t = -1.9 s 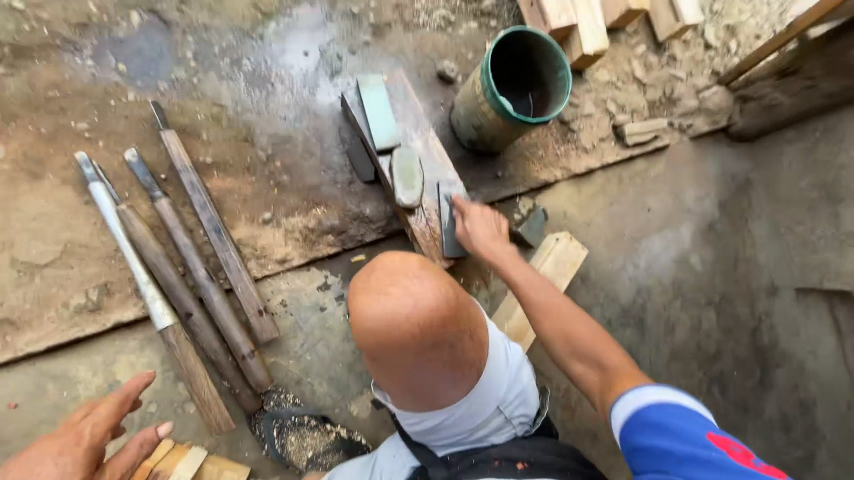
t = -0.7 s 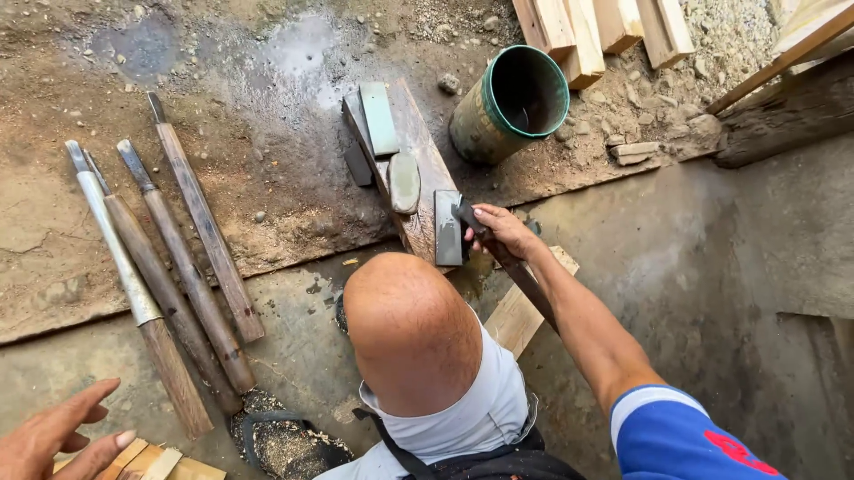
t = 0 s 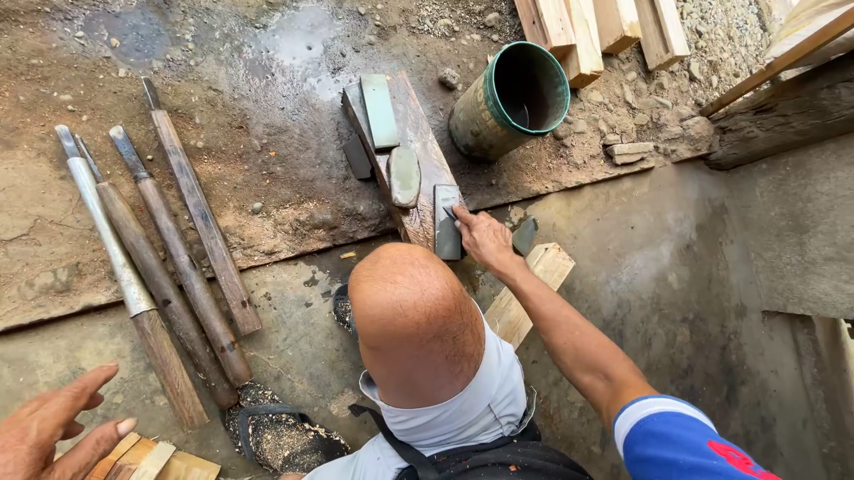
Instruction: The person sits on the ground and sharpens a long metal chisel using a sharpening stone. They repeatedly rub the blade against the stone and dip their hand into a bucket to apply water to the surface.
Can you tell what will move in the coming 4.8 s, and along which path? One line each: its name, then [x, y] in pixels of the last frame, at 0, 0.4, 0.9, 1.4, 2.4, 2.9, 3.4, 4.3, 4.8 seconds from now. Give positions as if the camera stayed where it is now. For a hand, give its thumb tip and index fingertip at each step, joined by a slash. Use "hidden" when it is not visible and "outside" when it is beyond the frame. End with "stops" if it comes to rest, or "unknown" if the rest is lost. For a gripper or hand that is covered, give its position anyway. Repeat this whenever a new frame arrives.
long chisel with dark wooden handle: [451, 213] hidden hidden hidden hidden hidden hidden [442, 181] hidden
left hand: [127, 427]/[110, 371] [140, 422]/[121, 365] [119, 422]/[101, 366] [95, 433]/[75, 376] [119, 433]/[97, 381] [114, 436]/[93, 379] [103, 436]/[86, 379] [111, 443]/[93, 386] [118, 431]/[90, 375]
right hand: [458, 222]/[455, 207] [451, 204]/[449, 196] [455, 257]/[450, 247] [456, 256]/[452, 250] [452, 210]/[447, 201] [455, 255]/[450, 243] [457, 245]/[453, 236] [451, 200]/[449, 190] [447, 218]/[444, 209]

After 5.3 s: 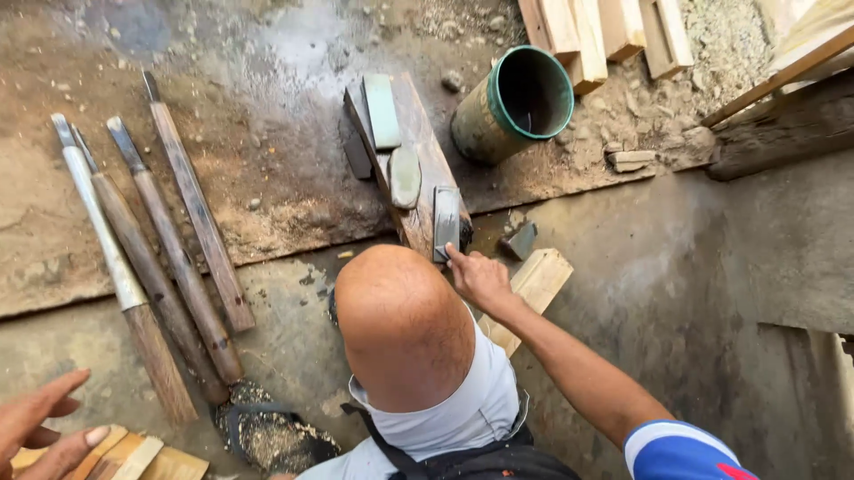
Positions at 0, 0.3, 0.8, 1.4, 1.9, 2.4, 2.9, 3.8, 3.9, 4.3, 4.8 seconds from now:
long chisel with dark wooden handle: hidden hidden [523, 275] [527, 306] [569, 322] [612, 338] [657, 354] hidden hidden hidden hidden
left hand: [104, 433]/[84, 372] [116, 432]/[95, 376] [104, 435]/[82, 378] [112, 429]/[90, 377] [106, 434]/[85, 378] [93, 434]/[75, 382] [108, 443]/[91, 389] [115, 429]/[96, 376] [105, 431]/[84, 378] [102, 435]/[81, 382] [103, 445]/[88, 388]
right hand: [451, 258]/[448, 246] [452, 229]/[450, 222] [461, 200]/[453, 194] [480, 215]/[460, 211] [456, 232]/[453, 222] [454, 249]/[448, 238] [450, 208]/[447, 203] [450, 210]/[447, 202] [452, 242]/[447, 229] [454, 250]/[449, 239] [459, 228]/[457, 218]

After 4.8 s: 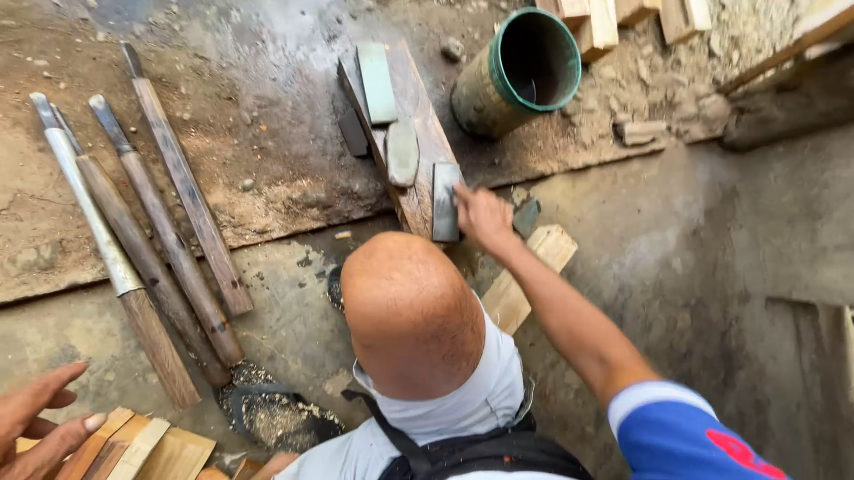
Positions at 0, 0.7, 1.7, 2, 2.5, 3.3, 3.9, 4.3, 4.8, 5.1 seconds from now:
long chisel with dark wooden handle: hidden hidden hidden [449, 135] [704, 121] [693, 187] [614, 289] [614, 281] [610, 242] [536, 229]
left hand: [98, 418]/[79, 362] [102, 416]/[76, 370] [103, 416]/[78, 363] [80, 414]/[65, 366] unknown
right hand: [457, 200]/[454, 190] [444, 217]/[438, 211] [447, 166]/[446, 166] [455, 149]/[453, 143] [514, 35]/[512, 27] [533, 58]/[520, 50] [453, 209]/[444, 196] [447, 209]/[439, 197] [456, 164]/[449, 157] [471, 159]/[461, 147]

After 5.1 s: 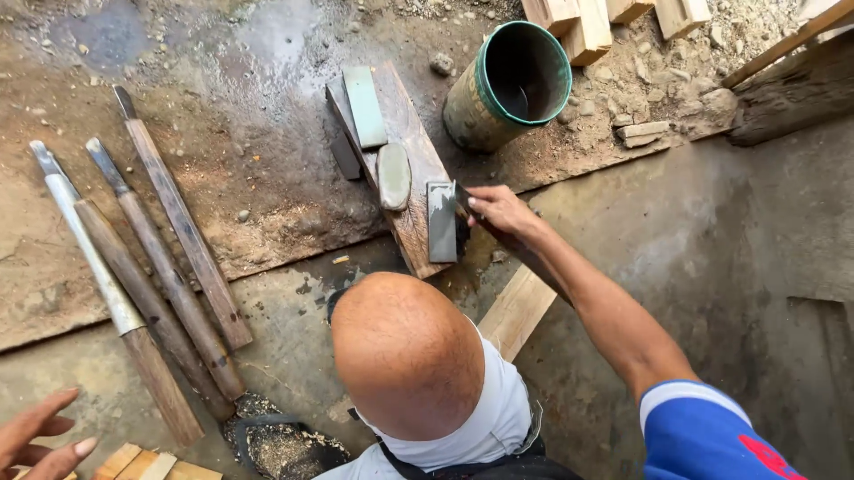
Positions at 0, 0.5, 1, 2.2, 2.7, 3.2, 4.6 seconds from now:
long chisel with dark wooden handle: [539, 268] [459, 216] [547, 360] [533, 361] [527, 378] [530, 378] [535, 359]
left hand: [88, 446]/[70, 395] [106, 448]/[89, 400] [110, 444]/[94, 395] [117, 436]/[99, 388] [89, 439]/[70, 391] [88, 447]/[72, 398] [91, 449]/[74, 399]
right hand: [470, 199]/[460, 186] [465, 221]/[455, 203] [450, 234]/[450, 209] [446, 224]/[449, 199] [452, 254]/[456, 225] [448, 238]/[453, 213] [442, 218]/[442, 194]

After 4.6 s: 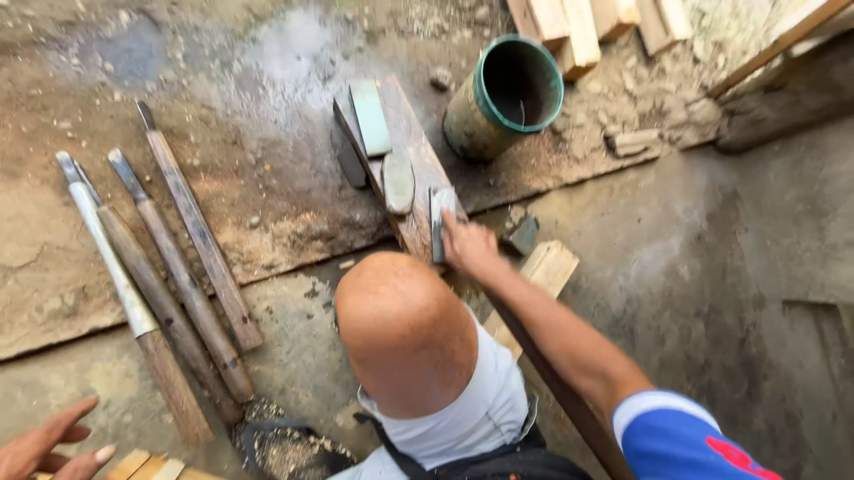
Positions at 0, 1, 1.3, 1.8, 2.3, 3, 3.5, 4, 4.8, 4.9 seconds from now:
long chisel with dark wooden handle: [536, 357] [559, 362] [526, 331] [530, 347] [540, 355] [527, 349] [527, 384] [525, 369] [536, 361] [531, 332]
left hand: [102, 448]/[86, 398] [109, 456]/[94, 407] [93, 461]/[73, 409] [107, 445]/[91, 396] [112, 446]/[95, 398] [117, 439]/[102, 389] [106, 450]/[90, 400] [95, 454]/[76, 404] [94, 443]/[72, 395] [103, 444]/[85, 392]
right hand: [445, 222]/[445, 199] [445, 208]/[444, 188] [471, 205]/[463, 201] [492, 228]/[467, 216] [446, 226]/[450, 200] [447, 219]/[452, 196] [447, 249]/[449, 224] [443, 239]/[447, 215] [447, 230]/[446, 214] [441, 202]/[444, 187]

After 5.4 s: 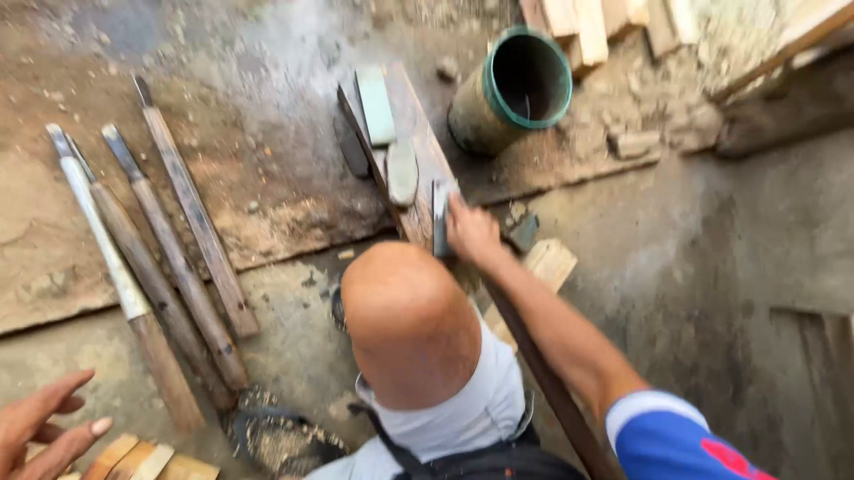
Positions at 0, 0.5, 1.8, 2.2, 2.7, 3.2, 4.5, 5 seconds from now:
long chisel with dark wooden handle: [531, 352] [531, 352] [500, 286] [491, 273] [532, 320] [530, 338] [526, 356] [519, 309]
left hand: [98, 421]/[81, 367] [82, 423]/[57, 369] [83, 419]/[59, 371] [90, 412]/[69, 363] [97, 412]/[71, 363] [105, 407]/[83, 354] [85, 420]/[64, 370] [91, 412]/[68, 365]
right hand: [446, 206]/[451, 183] [444, 233]/[446, 206] [508, 203]/[483, 187] [476, 194]/[473, 173] [453, 192]/[458, 183] [450, 203]/[456, 190] [451, 217]/[453, 208] [442, 172]/[447, 166]

